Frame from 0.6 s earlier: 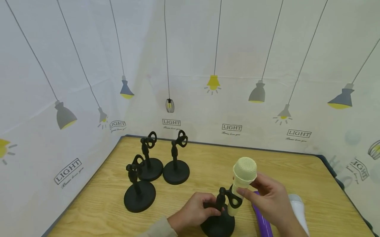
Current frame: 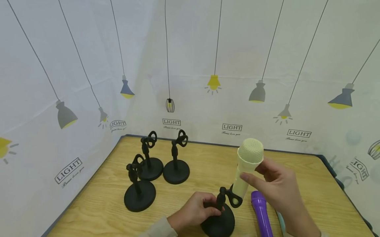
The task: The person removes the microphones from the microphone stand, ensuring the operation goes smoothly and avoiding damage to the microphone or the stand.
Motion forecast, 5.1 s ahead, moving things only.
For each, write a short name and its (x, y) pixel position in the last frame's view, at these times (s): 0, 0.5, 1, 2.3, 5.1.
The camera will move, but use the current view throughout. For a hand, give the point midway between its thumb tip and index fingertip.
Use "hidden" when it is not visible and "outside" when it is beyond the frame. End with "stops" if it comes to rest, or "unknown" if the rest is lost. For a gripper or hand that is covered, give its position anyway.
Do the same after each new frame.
pale yellow microphone: (245, 172) (253, 166) (269, 168) (313, 205) (309, 217)
right hand: (243, 164) (254, 155) (266, 157) (306, 185) unknown

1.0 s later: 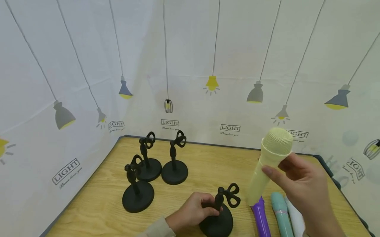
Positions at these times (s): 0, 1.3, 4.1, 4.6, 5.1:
pale yellow microphone: (265, 168) (309, 205) (305, 216) stops
right hand: (264, 157) (303, 184) unknown

